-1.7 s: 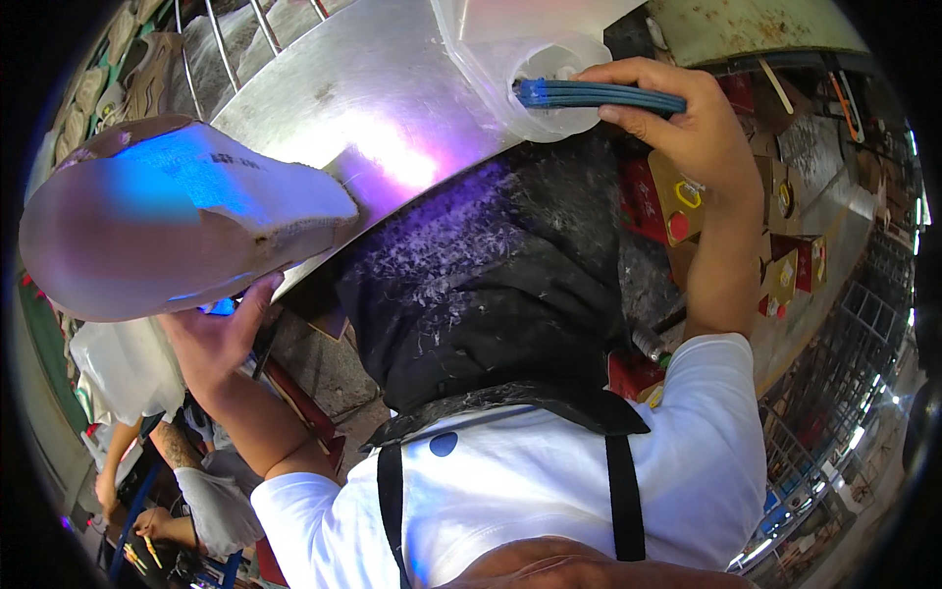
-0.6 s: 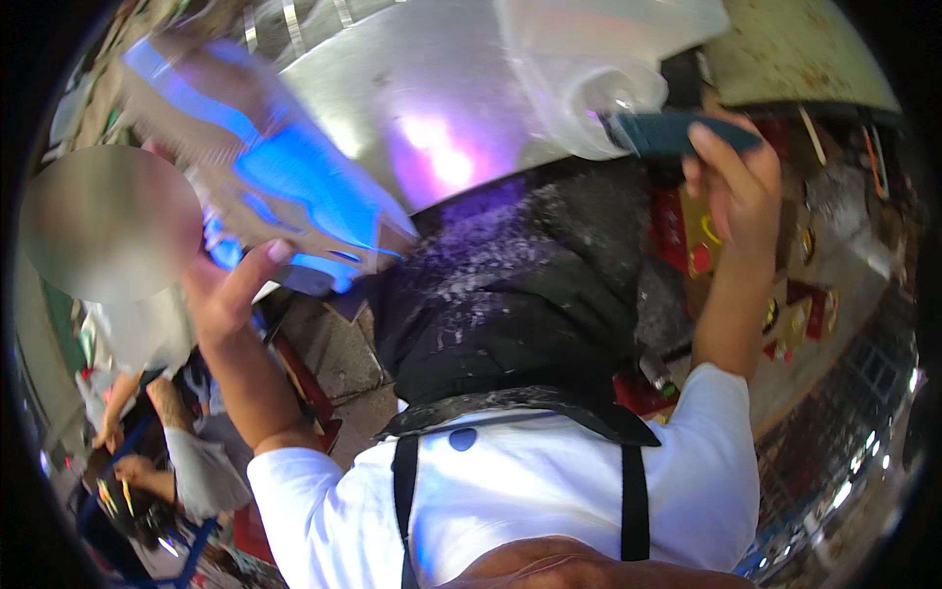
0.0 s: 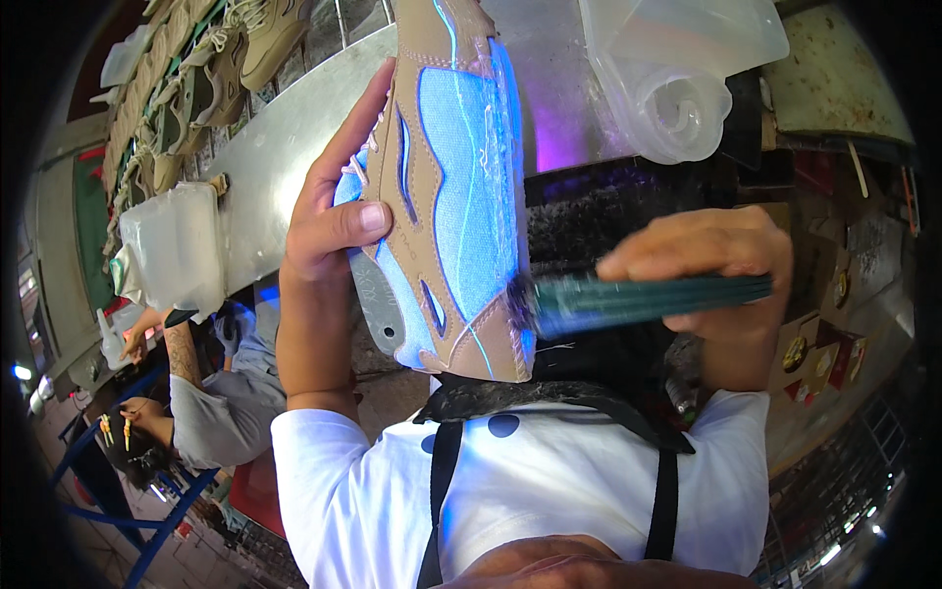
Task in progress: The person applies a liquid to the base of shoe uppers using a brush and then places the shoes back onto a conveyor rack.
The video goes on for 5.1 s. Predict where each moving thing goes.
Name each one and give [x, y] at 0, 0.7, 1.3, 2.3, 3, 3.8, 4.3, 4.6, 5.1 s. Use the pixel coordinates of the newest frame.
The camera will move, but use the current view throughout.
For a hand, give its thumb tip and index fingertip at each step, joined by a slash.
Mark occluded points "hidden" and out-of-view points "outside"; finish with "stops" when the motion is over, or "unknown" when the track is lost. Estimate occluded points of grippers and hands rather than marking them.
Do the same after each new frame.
dark teal glue brush: [645, 300] [626, 257] [583, 273] [634, 254] [674, 102] [608, 133] [606, 224] [637, 110] [588, 325]
beige lasted shoe upper: [446, 199] [436, 214] [397, 219] [393, 206] [354, 156] [357, 253] [362, 270] [389, 258] [357, 227]
left hand: [380, 217]/[394, 75] [382, 228]/[381, 79] [355, 206]/[359, 77] [324, 161]/[356, 88] [283, 164]/[342, 136] [372, 274]/[436, 296] [387, 299]/[463, 315] [295, 248]/[330, 137] [296, 219]/[314, 87]
right hand: [685, 296]/[656, 223] [646, 291]/[629, 224] [610, 308]/[579, 245] [675, 277]/[605, 213] [619, 39]/outside [615, 106]/[547, 51] [697, 234]/[645, 244] [728, 138]/[648, 71] [617, 337]/[579, 279]

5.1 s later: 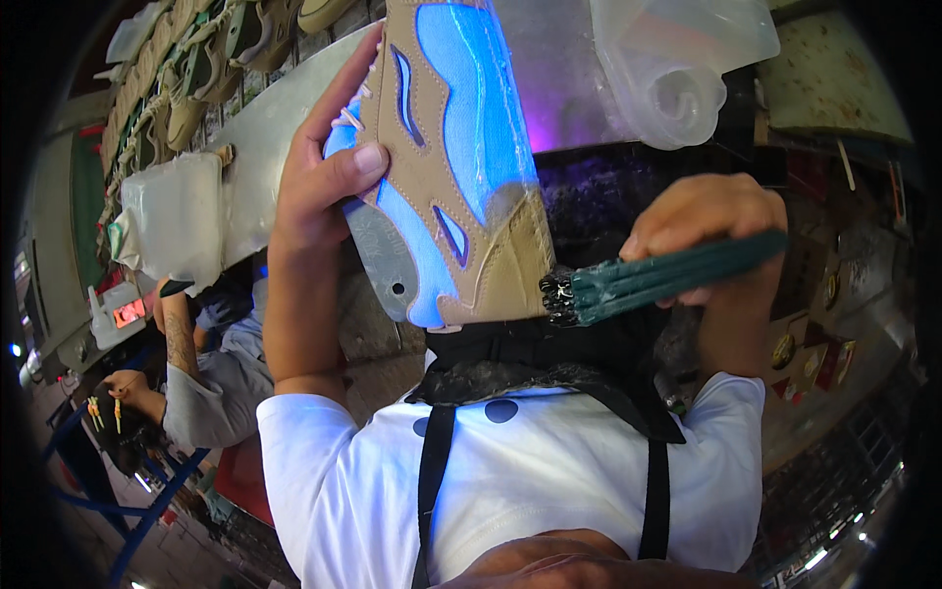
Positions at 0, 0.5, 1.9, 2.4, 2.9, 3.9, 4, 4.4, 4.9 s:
dark teal glue brush: [665, 275] [683, 4] hidden hidden hidden hidden hidden hidden hidden
beige lasted shoe upper: [452, 165] [463, 148] outside outside outside stops
beige lasted shoe upper: [213, 68] [213, 68] [213, 68] [213, 68] [213, 68] [213, 68] [213, 68] [207, 51] [199, 30]
left hand: [372, 153]/[383, 38] [373, 167]/[405, 44] outside outside [489, 28]/[480, 33] outside outside outside unknown
right hand: [688, 288]/[661, 234] [702, 15]/outside unknown

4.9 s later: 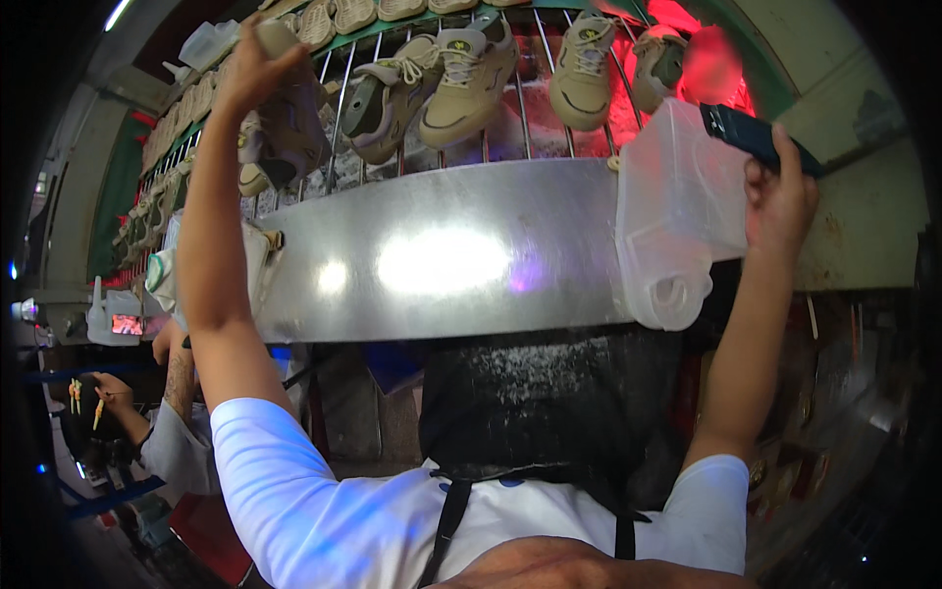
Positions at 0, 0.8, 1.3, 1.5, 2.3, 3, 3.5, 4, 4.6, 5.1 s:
dark teal glue brush: [755, 138] [699, 314] [712, 304] [702, 307] [683, 299] [706, 303] [702, 317] [712, 313] [708, 302] [702, 314]
beige lasted shoe upper: [289, 115] [489, 232] [405, 221] [411, 197] [456, 168] [460, 169] [465, 168] [465, 174] [453, 183] [443, 188]
left hand: [305, 44]/[259, 17] [481, 231]/[422, 102] [443, 268]/[436, 209] [457, 247]/[461, 188] [496, 238]/[476, 171] [498, 238]/[477, 166] [510, 237]/[497, 174] [511, 233]/[496, 169] [490, 230]/[484, 177] [483, 231]/[467, 178]
right hand: [778, 127]/[769, 141] [693, 315]/[703, 295] [706, 302]/[711, 289] [699, 304]/[701, 287] [708, 324]/[694, 300] [707, 317]/[719, 301] [692, 334]/[691, 304] [706, 318]/[713, 296] [704, 304]/[707, 284] [696, 309]/[707, 293]

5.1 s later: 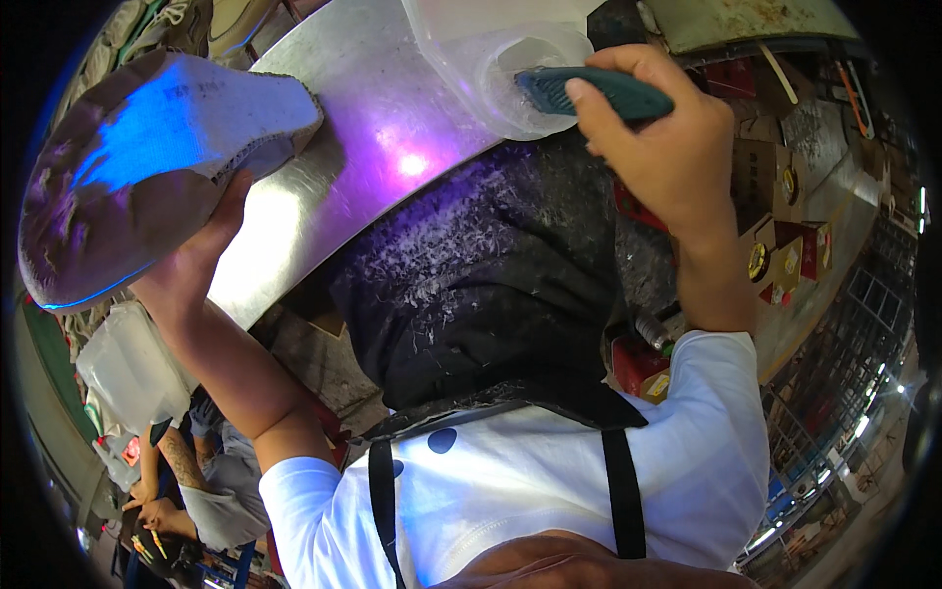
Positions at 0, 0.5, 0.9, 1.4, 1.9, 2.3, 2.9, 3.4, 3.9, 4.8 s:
dark teal glue brush: [593, 93] [593, 89] [610, 151] [393, 240] [410, 250] [405, 204] [393, 148] [412, 114] [416, 214] [460, 308]
beige lasted shoe upper: [162, 174] [168, 182] [292, 287] [307, 268] [307, 269] [305, 267] [307, 259] [313, 256] [304, 266] [308, 280]
left hand: [235, 170]/[170, 145] [244, 173]/[162, 139] [186, 325]/[212, 225] [334, 323]/[278, 318] [331, 309]/[278, 332] [325, 315]/[276, 335] [329, 321]/[309, 343] [330, 320]/[312, 337] [314, 336]/[290, 312] [320, 309]/[307, 322]
right hand: [578, 89]/[587, 59] [604, 90]/[584, 68] [641, 145]/[608, 127] [438, 275]/[397, 235] [421, 274]/[407, 236] [407, 226]/[404, 198] [378, 171]/[367, 135] [388, 141]/[391, 107] [426, 232]/[417, 214] [471, 325]/[437, 284]

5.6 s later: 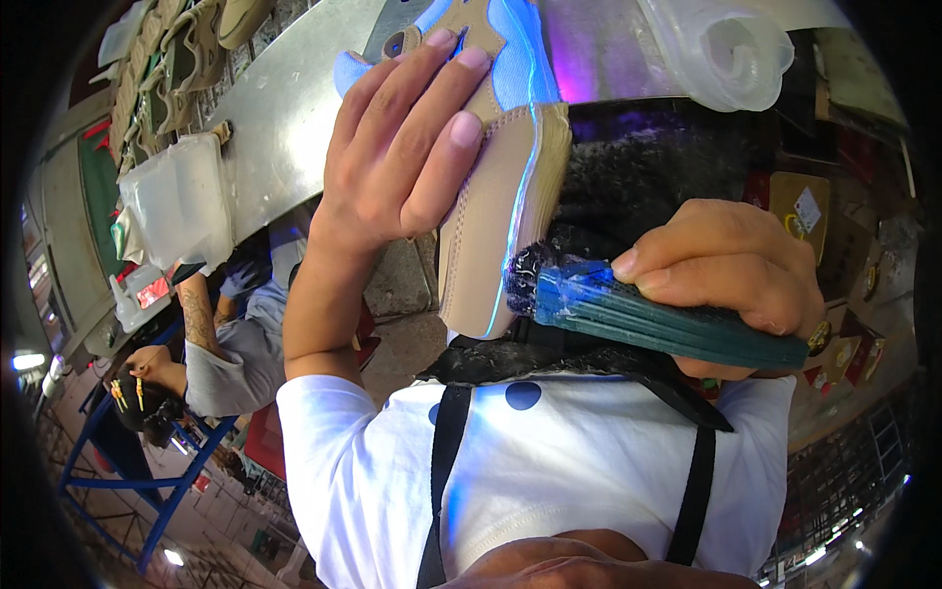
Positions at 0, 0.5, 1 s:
dark teal glue brush: [658, 317] [660, 388] [831, 424]
beige lasted shoe upper: [497, 155] [510, 154] [566, 77]
left hand: [473, 123]/[474, 102] [478, 83]/[475, 7] [509, 47]/outside
right hand: [672, 350]/[666, 274] [656, 380]/[687, 356] [806, 423]/[876, 362]

